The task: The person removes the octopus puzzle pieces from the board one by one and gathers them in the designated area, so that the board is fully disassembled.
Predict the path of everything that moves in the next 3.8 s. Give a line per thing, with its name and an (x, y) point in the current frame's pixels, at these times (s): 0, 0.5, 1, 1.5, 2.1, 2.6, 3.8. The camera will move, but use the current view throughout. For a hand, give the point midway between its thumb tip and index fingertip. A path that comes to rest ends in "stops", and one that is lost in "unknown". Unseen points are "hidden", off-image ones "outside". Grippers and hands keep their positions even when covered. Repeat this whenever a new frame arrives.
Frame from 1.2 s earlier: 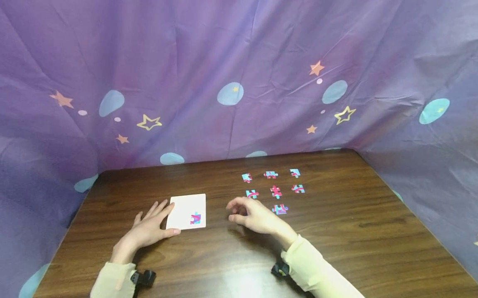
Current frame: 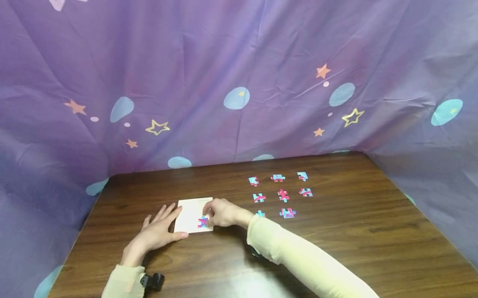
blue and pink puzzle piece: (203, 222) (202, 222) (205, 220) (223, 220) (263, 223) (289, 215) (317, 210)
right hand: (213, 218) (211, 218) (212, 214) (230, 215) (269, 218) (294, 211) (319, 203)

